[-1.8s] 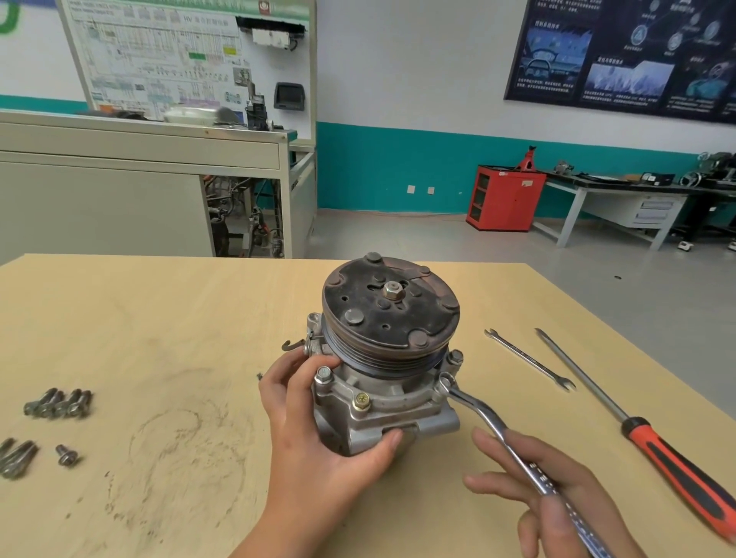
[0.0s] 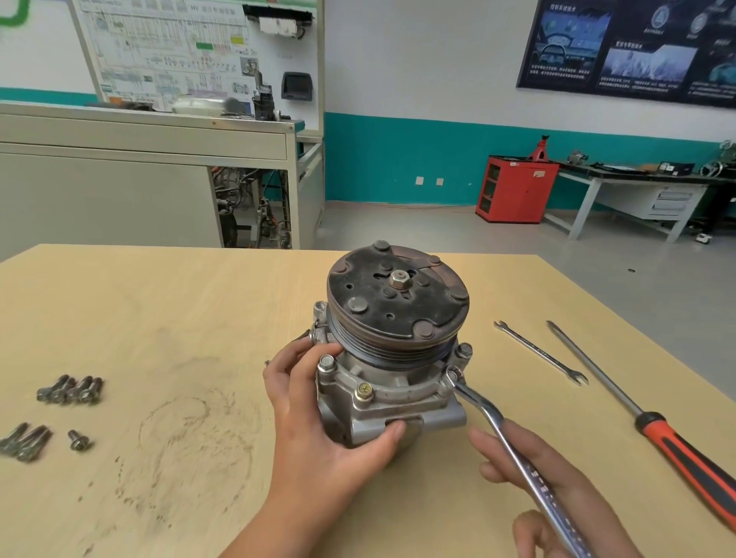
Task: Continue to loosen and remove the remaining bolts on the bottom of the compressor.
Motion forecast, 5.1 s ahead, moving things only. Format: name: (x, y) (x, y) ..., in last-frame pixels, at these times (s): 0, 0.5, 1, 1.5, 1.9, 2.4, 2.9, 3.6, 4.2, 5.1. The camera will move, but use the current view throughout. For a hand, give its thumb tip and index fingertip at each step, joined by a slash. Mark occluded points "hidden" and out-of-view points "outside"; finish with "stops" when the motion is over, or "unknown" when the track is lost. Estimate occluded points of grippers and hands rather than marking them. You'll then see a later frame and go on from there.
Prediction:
AC compressor with black pulley: (391, 345) (392, 344) (392, 344) (391, 346) (392, 347) (391, 348) (391, 349) (407, 356) (404, 362) (410, 360)
offset ring wrench: hidden hidden (594, 458) (509, 307) (611, 462) (574, 479) (527, 314) (557, 511) (577, 514) (577, 501)
left hand: (409, 436)/(360, 346) (409, 434)/(360, 345) (411, 437)/(361, 347) (408, 437)/(359, 348) (407, 438)/(357, 349) (405, 436)/(355, 348) (399, 437)/(358, 346) (467, 440)/(410, 376) (409, 402)/(336, 286) (433, 395)/(366, 310)

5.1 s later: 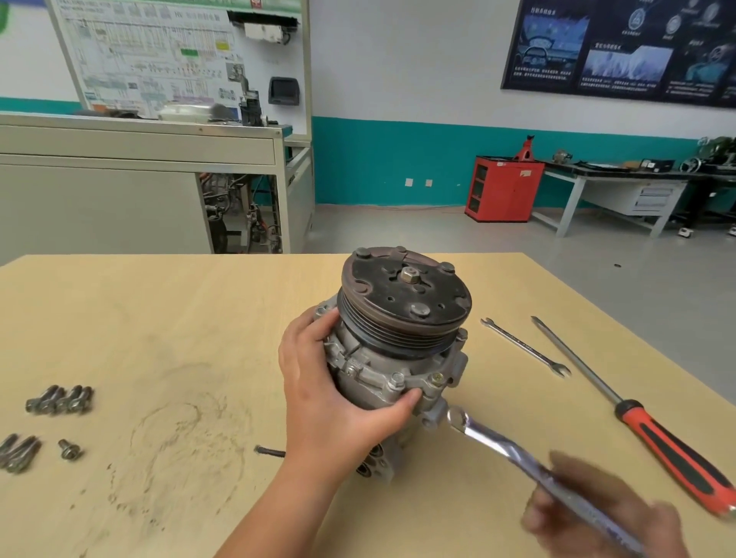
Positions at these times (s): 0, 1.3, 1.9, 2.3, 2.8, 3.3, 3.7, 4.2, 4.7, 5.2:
offset ring wrench: (552, 483) (597, 413) (539, 460) (528, 338) (536, 456) (592, 415) (553, 358) (533, 460) (524, 342) (551, 452)
left hand: (417, 390)/(350, 310) (398, 374)/(348, 308) (399, 377)/(348, 306) (407, 370)/(346, 306) (404, 373)/(344, 306) (402, 374)/(344, 305) (405, 374)/(343, 304) (408, 379)/(346, 306) (404, 375)/(345, 304) (400, 379)/(344, 306)
right hand: (559, 430)/(484, 435) (548, 369)/(522, 365) (554, 481)/(498, 454) (533, 343)/(504, 350) (532, 411)/(497, 380) (559, 436)/(524, 412) (526, 346)/(502, 336) (537, 496)/(495, 465) (530, 342)/(500, 350) (533, 416)/(491, 384)

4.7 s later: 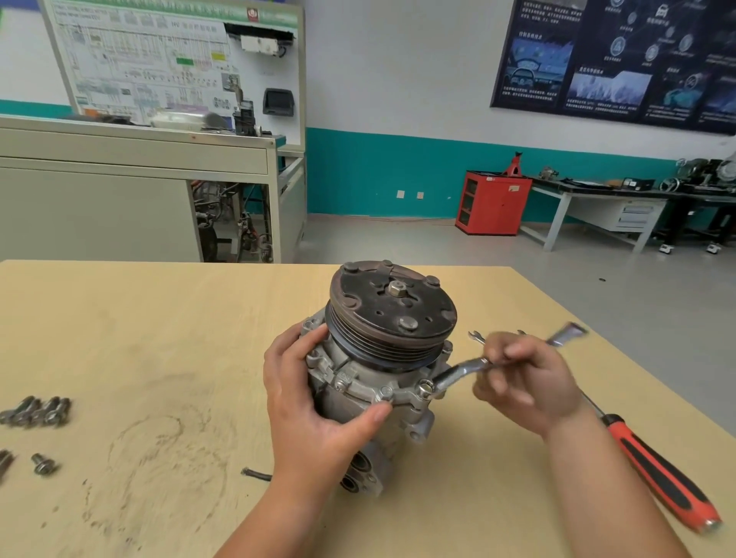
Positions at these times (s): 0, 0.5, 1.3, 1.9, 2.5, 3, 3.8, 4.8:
offset ring wrench: hidden (501, 451) (498, 443) hidden (439, 493) hidden hidden (592, 517)
left hand: (389, 390)/(332, 318) (385, 393)/(331, 319) (383, 400)/(334, 323) (379, 399)/(332, 321) (376, 393)/(325, 322) (396, 411)/(322, 318) (390, 407)/(390, 374) (367, 426)/(340, 282)
right hand: (512, 358)/(483, 366) (515, 431)/(476, 399) (523, 464)/(490, 444) (502, 411)/(463, 379) (460, 497)/(440, 452) (495, 399)/(459, 370) (478, 371)/(460, 350) outside/(507, 471)

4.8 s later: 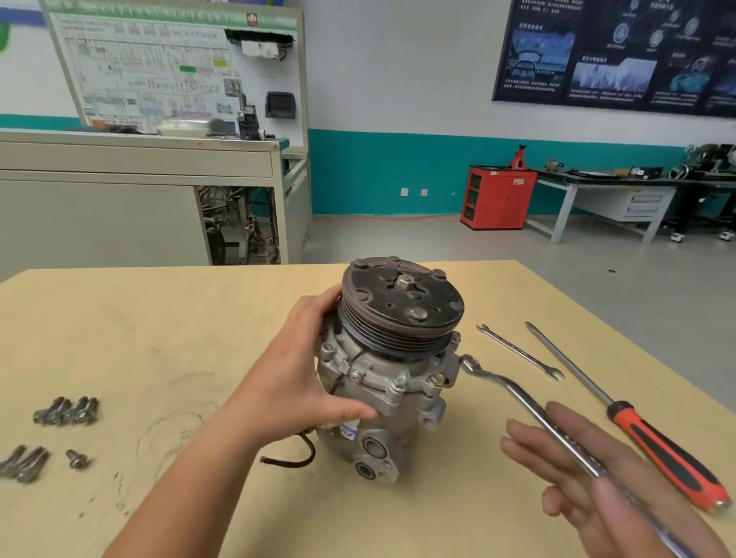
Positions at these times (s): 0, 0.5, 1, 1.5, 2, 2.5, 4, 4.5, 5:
offset ring wrench: (581, 457) (577, 467) (572, 478) (647, 315) (513, 389) (468, 386) stops
open-end wrench: (520, 352) (520, 352) (520, 352) (520, 352) (520, 352) (517, 342) hidden hidden (397, 475)
left hand: (381, 414)/(350, 278) (427, 404)/(352, 300) (480, 398)/(456, 340) (439, 389)/(440, 357) (390, 406)/(391, 372) (387, 411)/(387, 372) (406, 403)/(384, 372) stops

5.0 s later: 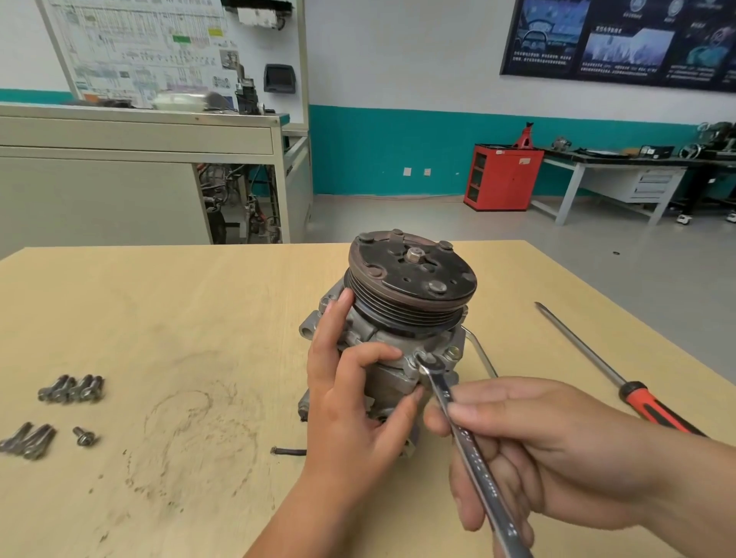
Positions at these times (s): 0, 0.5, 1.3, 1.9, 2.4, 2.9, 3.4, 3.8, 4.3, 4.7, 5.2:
open-end wrench: (477, 466) (439, 464) (534, 456) (491, 453) (535, 396) (440, 464) (543, 453) (487, 456) (509, 453) (529, 367) (461, 472)
right hand: (448, 409)/(434, 434) (424, 388)/(398, 420) (485, 399)/(495, 419) (444, 396)/(437, 431) (503, 376)/(514, 411) (410, 394)/(407, 429) (479, 384)/(491, 425) (449, 389)/(435, 418) (438, 382)/(453, 418) (496, 354)/(523, 385) (430, 398)/(420, 429)

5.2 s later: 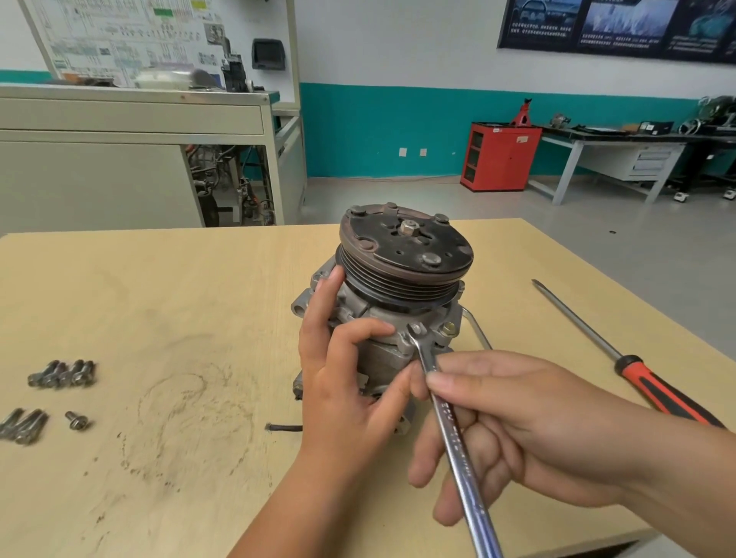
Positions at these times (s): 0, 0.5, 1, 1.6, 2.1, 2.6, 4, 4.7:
open-end wrench: (455, 443) (519, 359) (535, 395) (419, 446) (516, 352) (460, 444) (479, 439) (505, 441)
right hand: (424, 372)/(414, 404) (461, 340)/(488, 375) (511, 369)/(510, 392) (408, 367)/(383, 388) (461, 334)/(478, 365) (430, 365)/(422, 393) (440, 341)/(421, 371) (423, 347)/(418, 387)

